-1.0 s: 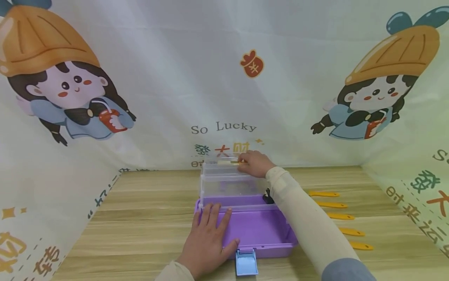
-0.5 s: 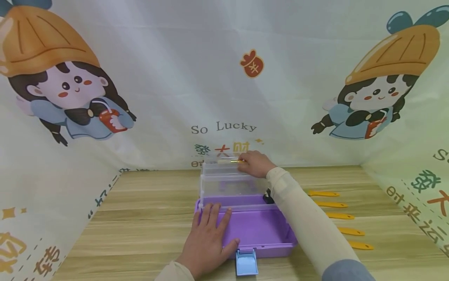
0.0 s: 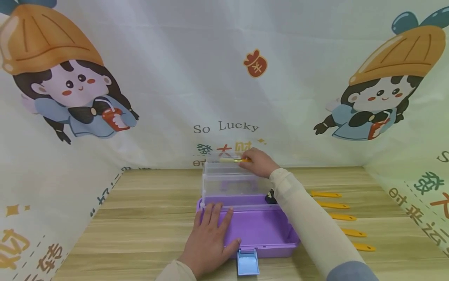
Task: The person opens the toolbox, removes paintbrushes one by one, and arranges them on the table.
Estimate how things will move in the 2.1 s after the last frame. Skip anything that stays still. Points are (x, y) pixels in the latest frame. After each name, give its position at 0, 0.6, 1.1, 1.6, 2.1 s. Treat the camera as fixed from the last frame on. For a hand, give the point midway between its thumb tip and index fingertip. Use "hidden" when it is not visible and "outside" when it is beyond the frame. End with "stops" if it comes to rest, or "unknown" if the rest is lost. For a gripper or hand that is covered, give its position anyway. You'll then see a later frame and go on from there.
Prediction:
paintbrush with orange handle: (239, 160) (242, 155) (258, 162) (293, 183) hidden
right hand: (234, 162) (236, 155) (252, 162) (283, 181) unknown

